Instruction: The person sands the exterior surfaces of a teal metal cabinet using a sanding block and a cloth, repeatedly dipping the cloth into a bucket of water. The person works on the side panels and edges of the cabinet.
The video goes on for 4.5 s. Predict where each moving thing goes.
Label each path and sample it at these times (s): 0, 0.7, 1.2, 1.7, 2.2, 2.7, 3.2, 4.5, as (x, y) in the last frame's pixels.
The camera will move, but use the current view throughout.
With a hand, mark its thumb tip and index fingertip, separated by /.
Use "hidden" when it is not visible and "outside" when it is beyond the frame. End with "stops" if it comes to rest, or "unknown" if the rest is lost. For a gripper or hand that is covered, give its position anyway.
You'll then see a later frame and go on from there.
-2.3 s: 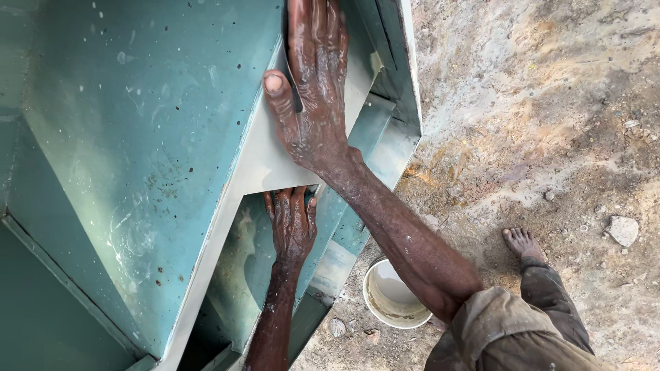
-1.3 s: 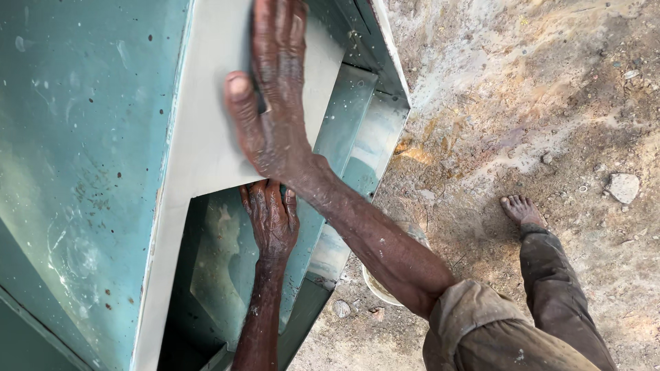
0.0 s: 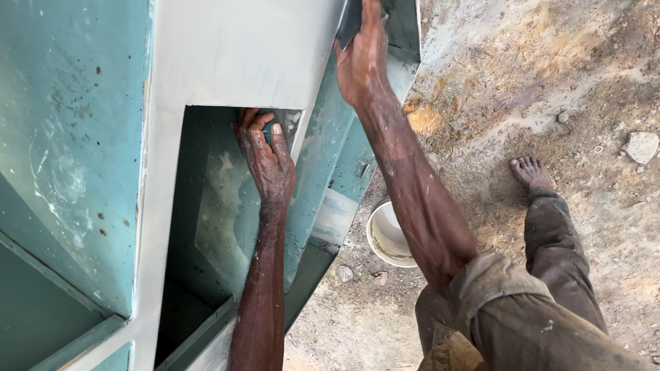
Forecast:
dark sanding block: (349, 23) (330, 117) (349, 49) (354, 88) (323, 76) outside outside (414, 209)
teal cloth: (269, 128) (262, 126) (264, 125) (265, 124) (269, 128) (274, 128) (276, 132) (321, 204)
left hand: (276, 127)/(270, 118) (269, 123)/(265, 108) (270, 121)/(269, 108) (272, 122)/(269, 110) (278, 114)/(268, 99) (281, 124)/(277, 113) (284, 126)/(275, 114) (325, 201)/(322, 192)
right hand: (371, 6)/outside (346, 88)/(320, 104) (371, 26)/(344, 34) (333, 99)/(351, 62) (285, 64)/(321, 17) outside outside (410, 211)/(407, 198)

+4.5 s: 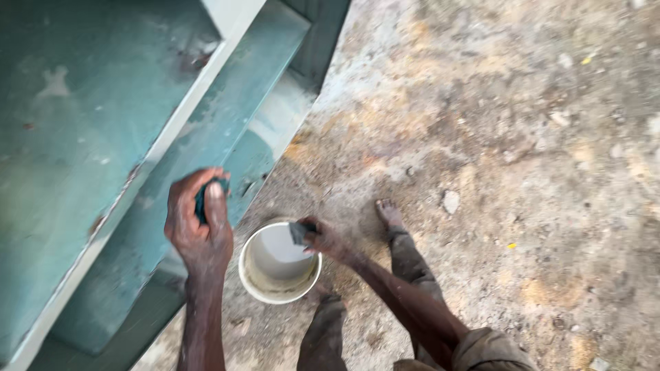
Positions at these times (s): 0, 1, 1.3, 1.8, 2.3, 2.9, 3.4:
dark sanding block: (301, 233) (290, 256) (309, 242) (341, 218) (381, 198) (402, 203) (409, 196)
teal cloth: (207, 199) (285, 260) (293, 245) outside hidden hidden hidden
left hand: (213, 195)/(211, 183) (288, 249)/(289, 249) (284, 230)/(286, 213) outside unknown
right hand: (298, 234)/(294, 221) (280, 255)/(275, 245) (313, 244)/(308, 242) (344, 211)/(342, 215) (375, 191)/(376, 201) (399, 195)/(396, 203) (404, 190)/(400, 194)

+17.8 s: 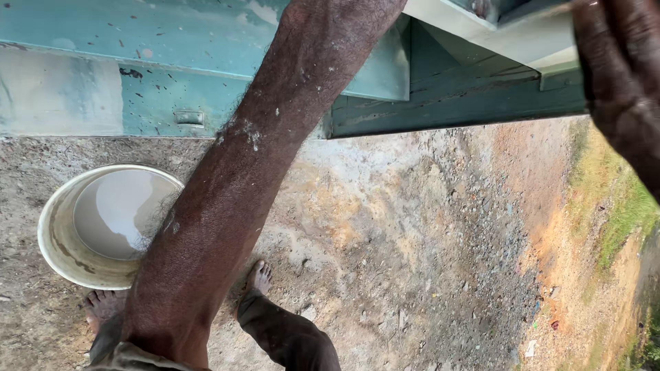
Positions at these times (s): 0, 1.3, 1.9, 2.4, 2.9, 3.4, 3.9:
dark sanding block: hidden (549, 79) (389, 153) (301, 193) (162, 239) (161, 231) hidden
teal cloth: hidden hidden hidden (312, 90) (146, 226) (139, 237) outside
right hand: (563, 66)/(539, 18) (531, 66)/(521, 16) (525, 73)/(505, 26) (309, 198)/(304, 180) (161, 220)/(158, 221) (163, 230)/(158, 217) (273, 262)/(267, 254)

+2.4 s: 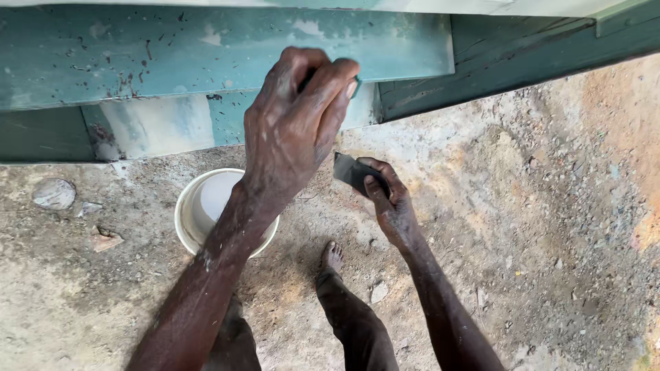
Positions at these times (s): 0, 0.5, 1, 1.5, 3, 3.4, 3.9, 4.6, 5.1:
dark sanding block: (358, 175) (251, 228) (250, 220) hidden (381, 269) (378, 274) (385, 275) (381, 281) (375, 280)
teal cloth: (354, 87) (238, 218) (236, 226) outside hidden hidden hidden hidden (451, 15)
left hand: (332, 90)/(330, 77) (247, 207)/(244, 206) (245, 209)/(244, 200) outside outside/(512, 7) (323, 32)/(368, 43) (436, 20)/(436, 10) (476, 17)/outside (457, 6)/outside
right hand: (365, 179)/(359, 164) (248, 212)/(246, 214) (251, 219)/(246, 210) (342, 241)/(336, 235) (383, 267)/(375, 262) (381, 269)/(371, 265) (389, 269)/(379, 264) (383, 274)/(375, 267) (376, 272)/(367, 266)

